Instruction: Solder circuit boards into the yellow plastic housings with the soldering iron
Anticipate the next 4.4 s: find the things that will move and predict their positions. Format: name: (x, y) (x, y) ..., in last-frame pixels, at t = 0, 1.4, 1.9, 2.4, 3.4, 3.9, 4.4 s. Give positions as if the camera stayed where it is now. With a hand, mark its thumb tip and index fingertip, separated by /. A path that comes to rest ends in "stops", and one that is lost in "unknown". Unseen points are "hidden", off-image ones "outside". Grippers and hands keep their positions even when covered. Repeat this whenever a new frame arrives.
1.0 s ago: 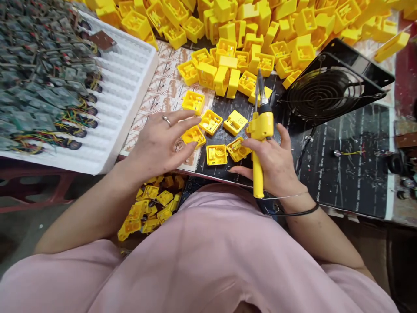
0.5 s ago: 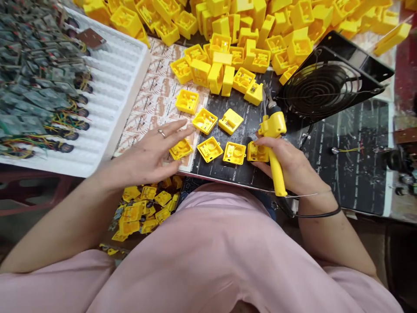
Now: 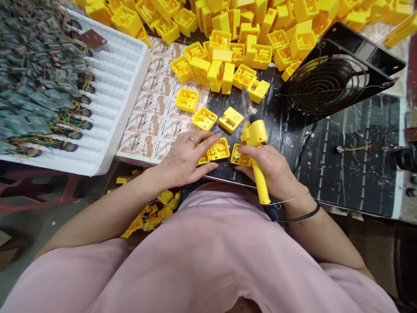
yellow soldering iron: (255, 143) hidden hidden hidden (275, 158) (317, 163) (269, 170)
yellow plastic housing: (203, 156) (206, 148) stops
small circuit board with wires: (93, 39) hidden hidden (140, 29) (230, 163) hidden hidden
left hand: (215, 163)/(218, 136) (86, 44)/(99, 46) (96, 40)/(101, 38) (82, 11)/outside (224, 158)/(230, 153) (184, 137)/(187, 140) (195, 137)/(197, 140)

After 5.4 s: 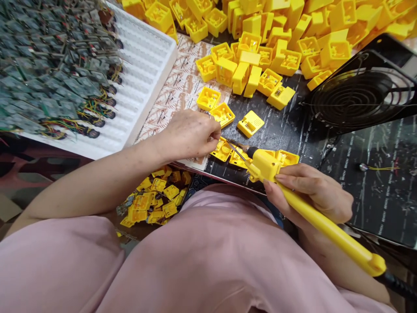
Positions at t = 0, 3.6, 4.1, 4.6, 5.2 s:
yellow soldering iron: (280, 181) (340, 170) (325, 168) (346, 197) (294, 200)
left hand: (211, 139)/(210, 140) (275, 159)/(277, 170) (283, 149)/(277, 154) (229, 143)/(226, 145) (234, 144)/(227, 148)
right hand: (257, 180)/(273, 187) (279, 172)/(290, 173) (271, 172)/(286, 171) (321, 193)/(359, 172) (268, 196)/(286, 204)

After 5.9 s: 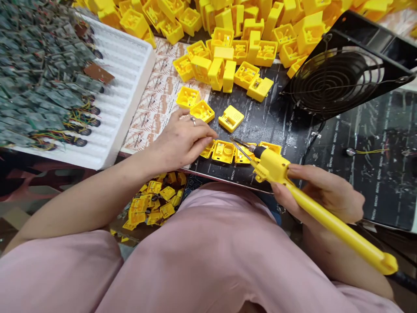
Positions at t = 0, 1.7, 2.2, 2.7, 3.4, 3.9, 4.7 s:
yellow soldering iron: (287, 181) hidden hidden (297, 153) (343, 157) (343, 158) (323, 167)
small circuit board with wires: (98, 74) (98, 74) (128, 80) (175, 91) (278, 161) (272, 163) (269, 166)
left hand: (212, 138)/(216, 140) (220, 151)/(217, 155) (111, 58)/(115, 79) (169, 68)/(179, 78) (246, 166)/(257, 135) (261, 156)/(251, 154) (252, 153)/(240, 153)

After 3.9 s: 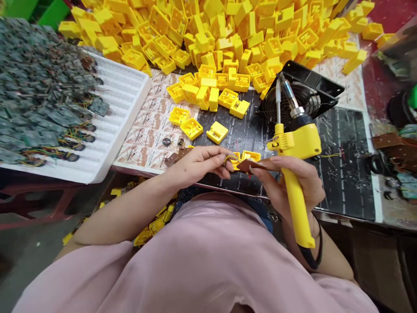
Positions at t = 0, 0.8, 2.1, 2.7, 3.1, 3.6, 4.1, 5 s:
yellow soldering iron: (295, 156) (286, 166) (299, 173) (288, 196) (272, 194) (279, 192) (282, 192) (269, 203)
left hand: (238, 159)/(234, 161) (233, 159)/(225, 161) (212, 157)/(211, 161) (219, 154)/(212, 161) (218, 156)/(211, 163) (220, 157)/(211, 166) (218, 159)/(216, 162) (217, 160)/(211, 164)
right hand: (250, 172)/(269, 160) (252, 173)/(251, 171) (286, 197)/(305, 145) (275, 194)/(291, 175) (255, 193)/(269, 193) (265, 192)/(277, 197) (272, 190)/(283, 175) (258, 204)/(269, 208)

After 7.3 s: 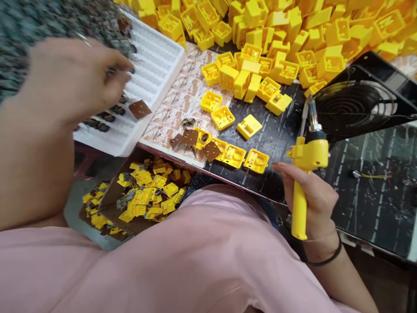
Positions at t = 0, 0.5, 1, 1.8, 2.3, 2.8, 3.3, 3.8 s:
yellow soldering iron: (305, 163) (303, 167) (312, 167) (316, 160) (400, 219) (316, 216) (310, 214) hidden
small circuit board with wires: (139, 109) (116, 72) (240, 153) (274, 161) hidden hidden hidden hidden
right hand: (283, 172)/(277, 164) (273, 172)/(272, 165) (254, 174)/(255, 170) (262, 173)/(283, 163) outside (299, 212)/(313, 217) (288, 214)/(303, 217) unknown

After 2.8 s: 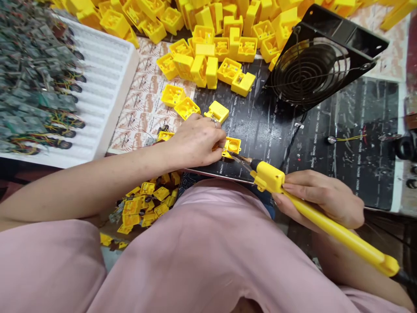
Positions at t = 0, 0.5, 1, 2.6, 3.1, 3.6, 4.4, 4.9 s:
yellow soldering iron: (283, 190) (279, 188) hidden (295, 173) hidden hidden (235, 97) (252, 95)
yellow plastic housing: (217, 112) (217, 112) (217, 112) (217, 112) (222, 116) (225, 124) (224, 124) (236, 117)
yellow plastic housing: (187, 109) (187, 109) (187, 109) (187, 109) (187, 109) (187, 109) (190, 110) (202, 111)
left hand: (217, 147)/(214, 150) (219, 147)/(214, 149) (219, 146)/(213, 149) (221, 139)/(215, 143) (225, 121)/(219, 105) (229, 123)/(237, 120) (190, 115)/(196, 103) (196, 115)/(220, 124)
right hand: (270, 189)/(280, 191) (262, 193)/(271, 193) unknown

